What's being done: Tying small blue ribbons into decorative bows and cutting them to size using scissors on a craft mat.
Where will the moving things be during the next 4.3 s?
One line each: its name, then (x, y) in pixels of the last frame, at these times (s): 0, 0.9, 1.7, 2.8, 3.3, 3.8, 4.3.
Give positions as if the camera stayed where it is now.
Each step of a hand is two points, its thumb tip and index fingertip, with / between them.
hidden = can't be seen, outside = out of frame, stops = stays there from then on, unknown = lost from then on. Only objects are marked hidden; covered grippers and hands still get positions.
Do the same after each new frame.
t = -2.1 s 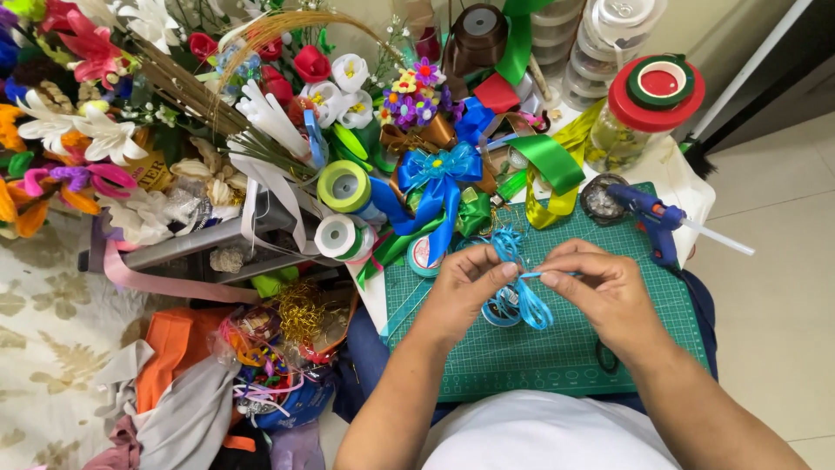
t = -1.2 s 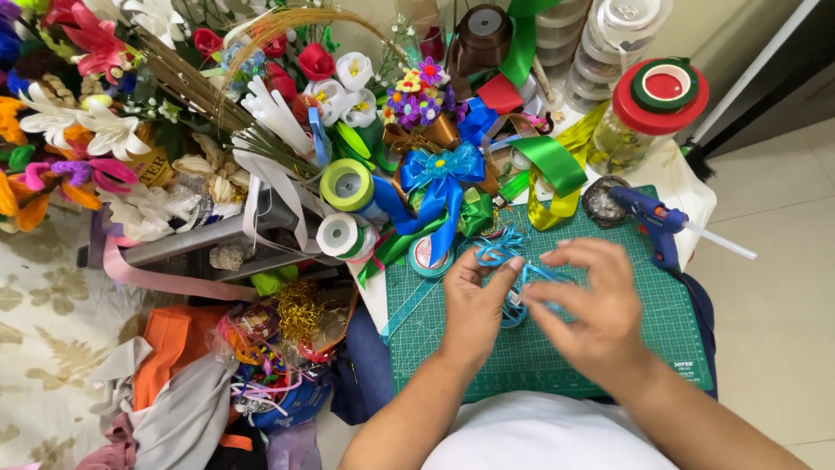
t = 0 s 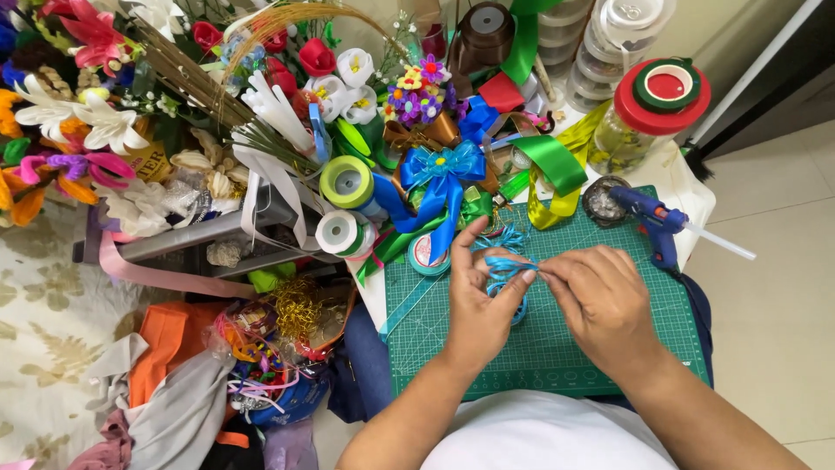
small light-blue ribbon bow: (509, 269) (510, 264) (524, 229) (527, 236) (525, 242) (518, 245) (504, 234)
left hand: (529, 273)/(484, 221) (470, 250)/(443, 197) (512, 243)/(500, 188) (532, 253)/(512, 208) (508, 245)/(496, 218) (510, 261)/(493, 218) (499, 247)/(464, 209)
right hand: (545, 265)/(539, 267) (532, 271)/(528, 275) (526, 243)/(522, 243) (530, 248)/(532, 250) (545, 241)/(544, 239) (536, 256)/(538, 245) (525, 277)/(529, 269)

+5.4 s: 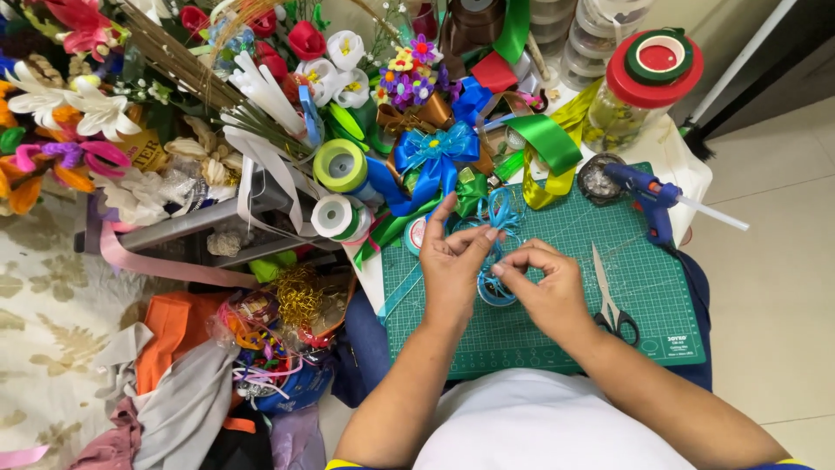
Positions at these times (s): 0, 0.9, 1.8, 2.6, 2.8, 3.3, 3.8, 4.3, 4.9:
small light-blue ribbon bow: (500, 219) (517, 283) (517, 300) (583, 281) (591, 255) (526, 212) (507, 226) stops
length of thin light-blue ribbon: hidden hidden hidden hidden hidden (470, 286) (470, 286) (472, 272) (467, 314)
left hand: (495, 234)/(453, 195) (515, 275)/(478, 234) (514, 303)/(489, 244) (476, 229)/(475, 228) (475, 243)/(468, 241) (447, 305)/(451, 292) (454, 290)/(458, 262) (472, 281)/(473, 278) (458, 323)/(464, 318)
right hand: (499, 267)/(499, 271) (534, 313)/(539, 306) (531, 306)/(538, 290) (606, 274)/(607, 268) (614, 249)/(617, 246) (545, 200)/(550, 191) (531, 218)/(530, 201) (507, 283)/(506, 275) (545, 300)/(545, 295)

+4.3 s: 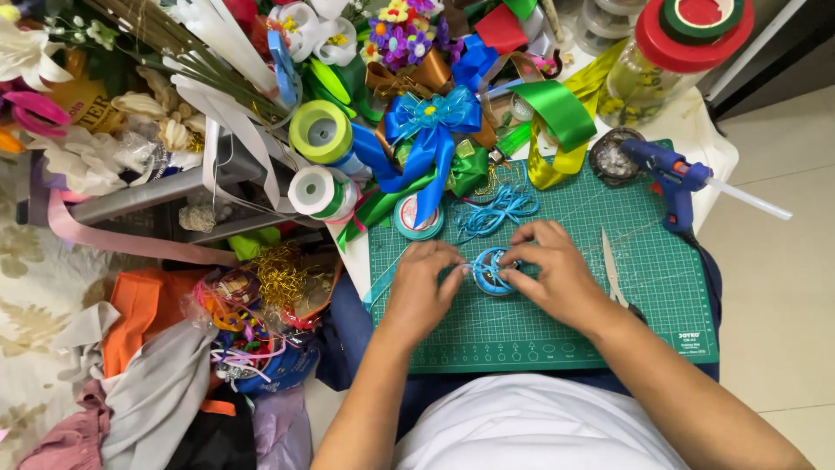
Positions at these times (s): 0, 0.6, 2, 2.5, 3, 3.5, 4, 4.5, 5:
length of thin light-blue ribbon: (467, 268) (460, 323) (427, 305) (449, 311) (456, 287) (427, 271) (419, 297) (483, 331) (522, 363)
left hand: (466, 270)/(467, 267) (449, 318)/(455, 311) (408, 303)/(411, 301) (442, 289)/(447, 287) (457, 268)/(463, 267) (417, 260)/(419, 256) (413, 288)/(415, 285) (454, 318)/(459, 318) (451, 330)/(437, 293)
right hand: (504, 273)/(503, 264) (545, 292)/(545, 287) (710, 254)/(710, 258) (561, 284)/(568, 263) (540, 319)/(539, 319) (678, 261)/(683, 261) (585, 269)/(594, 217) (512, 310)/(500, 309) (553, 348)/(536, 344)

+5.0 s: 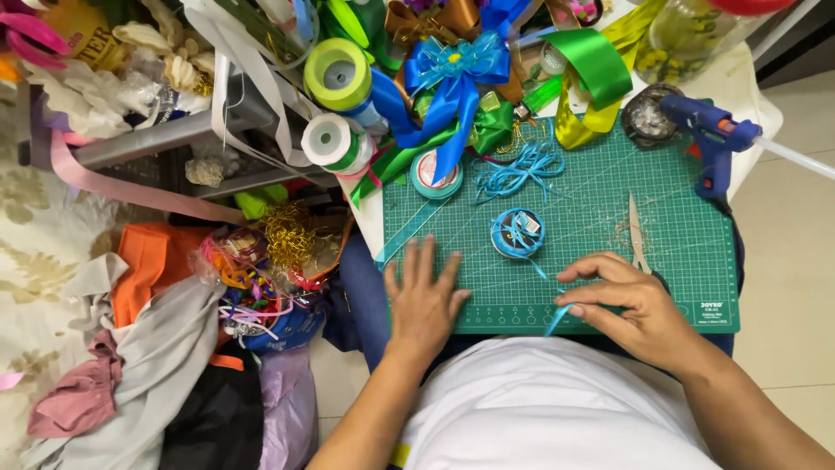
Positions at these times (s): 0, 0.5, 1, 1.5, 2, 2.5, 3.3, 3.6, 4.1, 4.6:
length of thin light-blue ribbon: (561, 308) (563, 292) (536, 256) (495, 230) (439, 214) (424, 207) (468, 225) (511, 254) (483, 247) (458, 233)
left hand: (463, 290)/(450, 252) (380, 290)/(368, 302) (517, 243)/(551, 279) (468, 185)/(495, 197) (416, 168)/(434, 148) (389, 158)/(407, 126) (469, 212)/(489, 172) (510, 243)/(539, 212) (480, 224)/(520, 184) (448, 203)/(458, 160)
right hand: (573, 308)/(556, 303) (575, 290)/(562, 284) (553, 242)/(540, 234) (528, 209)/(513, 202) (500, 217)/(489, 204) (484, 253)/(471, 242) (524, 242)/(505, 237) (530, 214)/(516, 211) (516, 216)/(509, 208) (513, 269)/(501, 275)

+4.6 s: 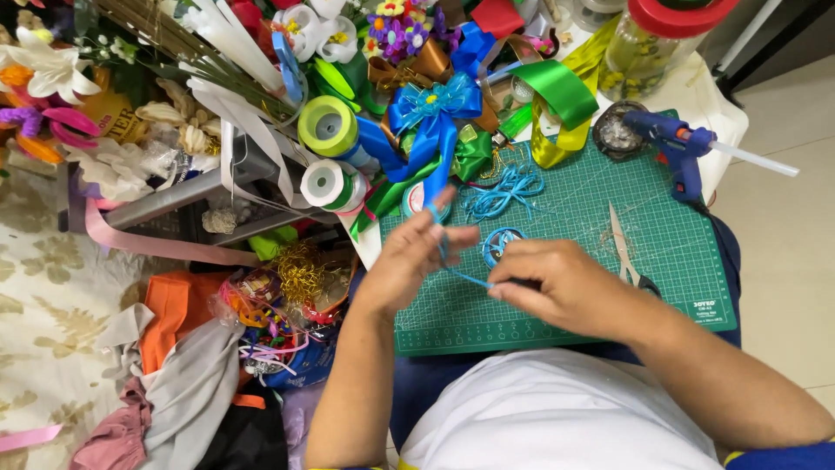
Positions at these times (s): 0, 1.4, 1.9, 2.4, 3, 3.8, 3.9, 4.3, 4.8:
length of thin light-blue ribbon: (446, 255) (437, 253) (469, 289) (456, 304) (419, 276) (421, 260) (422, 261) (420, 262) (443, 264)
black-handled scissors: (626, 261) (626, 261) (626, 261) (626, 261) (630, 280) (699, 248) (699, 244) (625, 272) (520, 269)
left hand: (436, 228)/(443, 189) (435, 247)/(446, 206) (472, 293)/(499, 259) (463, 304)/(493, 279) (425, 285)/(454, 265) (422, 273)/(458, 256) (422, 273)/(458, 253) (420, 274)/(458, 254) (437, 284)/(478, 263)
right hand: (498, 283)/(488, 289) (476, 260)/(472, 264) (481, 201)/(475, 201) (571, 225)/(568, 211) (637, 315)/(658, 305) (733, 293)/(757, 252) (757, 245)/(769, 243) (639, 316)/(652, 297) (538, 307)/(536, 322)

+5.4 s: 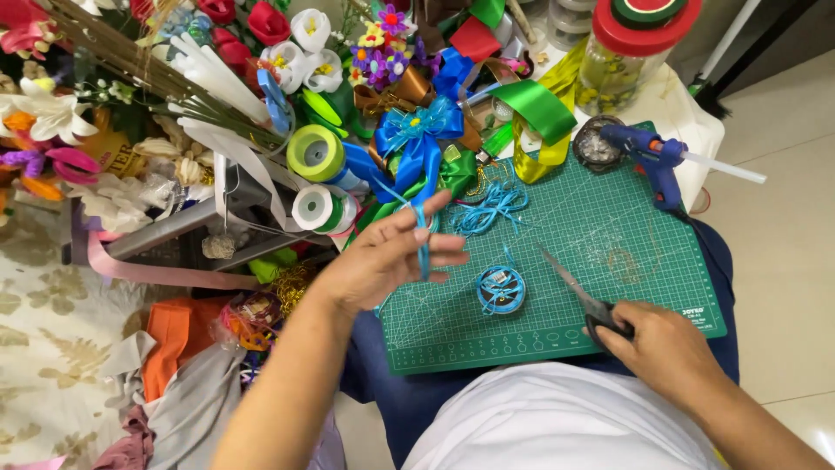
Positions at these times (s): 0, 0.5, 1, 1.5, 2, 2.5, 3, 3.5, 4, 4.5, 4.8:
length of thin light-blue ribbon: (423, 239) (480, 245) (482, 239) (499, 223) (535, 236) (536, 256) (527, 254) (514, 250) (508, 252) (501, 248) (496, 248)
black-handled scissors: (587, 300) (580, 303) (570, 306) (558, 310) (558, 310) (558, 310) (558, 310) (558, 310) hidden hidden hidden
left hand: (426, 236)/(446, 195) (475, 233)/(470, 188) (490, 240)/(475, 200) (496, 243)/(499, 206) (513, 257)/(513, 225) (523, 262)/(533, 241) (524, 258)/(528, 256) (530, 259)/(531, 250) (524, 259)/(527, 251) (517, 255)/(517, 260) (512, 255)/(515, 256)
right hand: (595, 333)/(618, 332) (530, 282)/(526, 263) (503, 251)/(507, 242) (523, 238)/(520, 236) (554, 242)/(557, 245) (551, 264)/(555, 268) (544, 267)/(546, 270) (533, 265)/(530, 265) (529, 257)/(528, 261) (521, 259)/(521, 262) (519, 258)/(521, 258)

